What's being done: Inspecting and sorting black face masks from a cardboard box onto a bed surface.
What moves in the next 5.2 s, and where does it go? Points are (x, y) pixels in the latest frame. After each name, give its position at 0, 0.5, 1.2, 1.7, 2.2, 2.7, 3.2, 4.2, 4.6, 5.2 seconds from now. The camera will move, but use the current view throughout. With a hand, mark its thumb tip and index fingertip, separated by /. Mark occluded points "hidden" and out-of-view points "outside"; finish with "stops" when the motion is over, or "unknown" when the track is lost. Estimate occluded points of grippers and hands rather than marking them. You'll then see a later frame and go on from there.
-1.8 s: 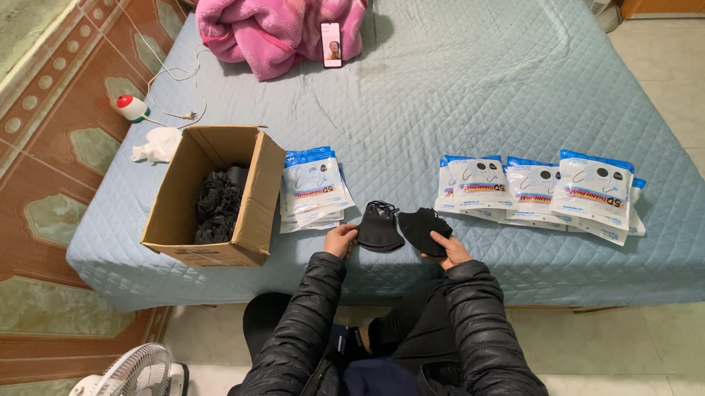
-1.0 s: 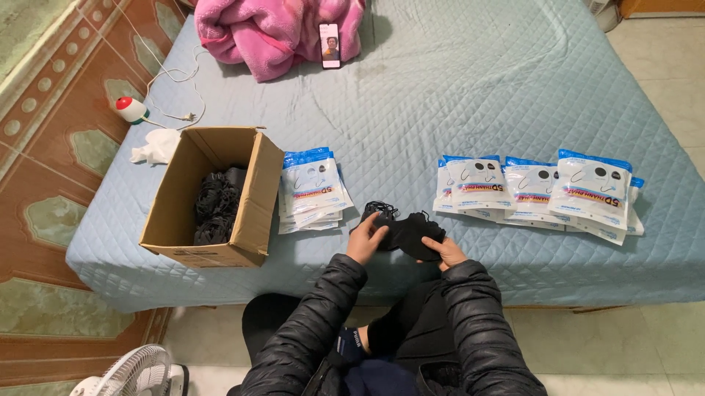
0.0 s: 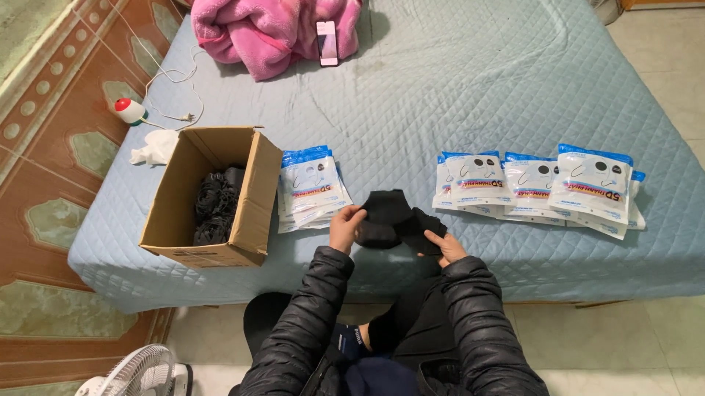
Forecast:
black face mask: (384, 207) (374, 224) stops
left hand: (364, 211)/(363, 208) (355, 229)/(354, 223) stops

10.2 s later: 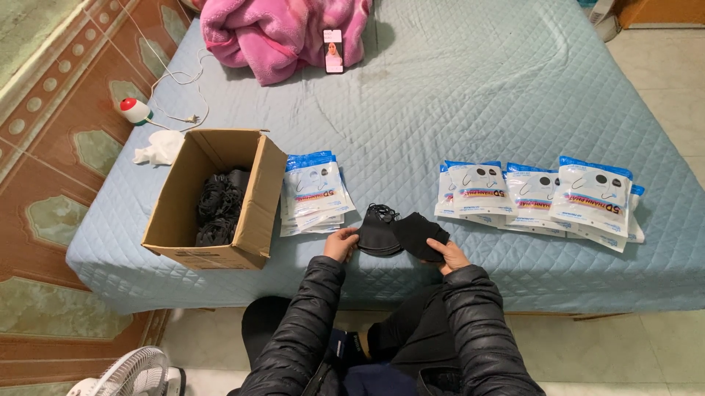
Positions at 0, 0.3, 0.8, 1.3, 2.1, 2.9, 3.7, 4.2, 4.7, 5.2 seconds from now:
black face mask: hidden hidden hidden hidden hidden hidden hidden hidden (411, 234) (398, 229)
left hand: (357, 236)/(357, 229) (357, 236)/(357, 230) (358, 236)/(357, 229) (358, 236)/(357, 230) (357, 236)/(357, 230) (357, 235)/(356, 229) (358, 235)/(355, 227) (392, 235)/(384, 217) (395, 233)/(393, 226) (373, 227)/(373, 223)

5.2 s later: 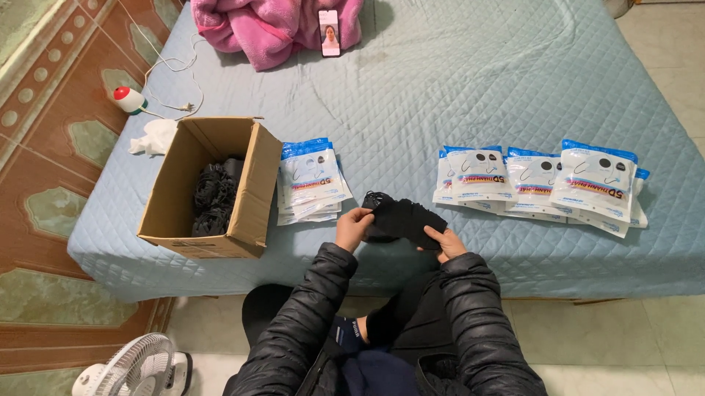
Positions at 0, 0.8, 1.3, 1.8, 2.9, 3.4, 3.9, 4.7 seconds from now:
stack of black face masks: (424, 227) (427, 220) (425, 223) (424, 223) (422, 225) (407, 238) stops
black face mask: (395, 218) (375, 218) stops
left hand: (371, 216)/(371, 212) (356, 224)/(354, 215) (358, 224)/(355, 217) (358, 225)/(358, 217) (375, 239)/(359, 208) (381, 246)/(363, 206) stops
right hand: (425, 228)/(423, 221) (433, 221)/(431, 223) (431, 224)/(430, 224) (431, 224)/(429, 224) (430, 225)/(426, 222) (413, 238)/(409, 234) stops

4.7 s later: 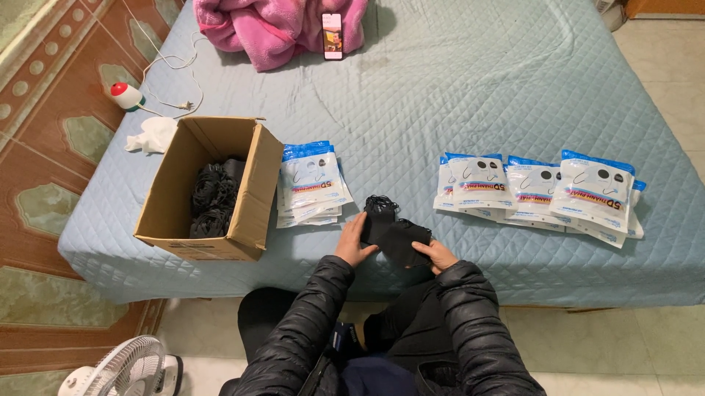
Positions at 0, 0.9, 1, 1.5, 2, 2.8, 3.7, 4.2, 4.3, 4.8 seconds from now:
stack of black face masks: (404, 242) (418, 230) (417, 230) (414, 233) (416, 235) (429, 224) (421, 229) (417, 234) (415, 233) (402, 242)
black face mask: hidden hidden hidden hidden (408, 233) (378, 221) stops
left hand: (378, 246)/(367, 209) (380, 246)/(378, 222) (380, 248)/(376, 219) (395, 237)/(387, 214) (386, 233)/(388, 229) (359, 228)/(358, 217) (359, 227)/(354, 215) (371, 238)/(362, 210) (378, 248)/(362, 211) (374, 249)/(363, 210)
right hand: (410, 245)/(407, 238) (426, 232)/(420, 228) (425, 232)/(421, 228) (418, 238)/(417, 231) (420, 233)/(417, 229) (435, 221)/(429, 229) (429, 229)/(425, 232) (423, 234)/(419, 235) (422, 232)/(418, 233) (407, 244)/(404, 242)

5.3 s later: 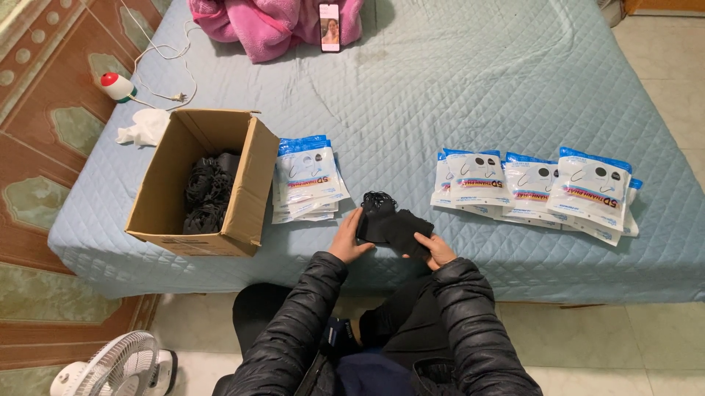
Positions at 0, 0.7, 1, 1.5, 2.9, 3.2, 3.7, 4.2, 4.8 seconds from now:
stack of black face masks: (407, 233) (404, 235) (402, 238) (401, 237) (410, 228) (413, 230) (416, 231) (428, 219) (425, 221)
black face mask: hidden hidden hidden hidden hidden (404, 227) (398, 225) (376, 216) (378, 221)
left hand: (374, 246)/(363, 205) (374, 244)/(363, 207) (372, 243)/(363, 207) (371, 244)/(363, 207) (393, 237)/(386, 209) (394, 234)/(389, 224) (377, 229)/(378, 223) (357, 223)/(356, 213) (358, 228)/(359, 216)
right hand: (414, 232)/(409, 230) (411, 235)/(407, 233) (408, 239)/(404, 238) (407, 237)/(404, 239) (414, 234)/(414, 225) (410, 235)/(411, 227) (416, 229)/(414, 227) (435, 219)/(431, 221) (432, 223)/(427, 225)

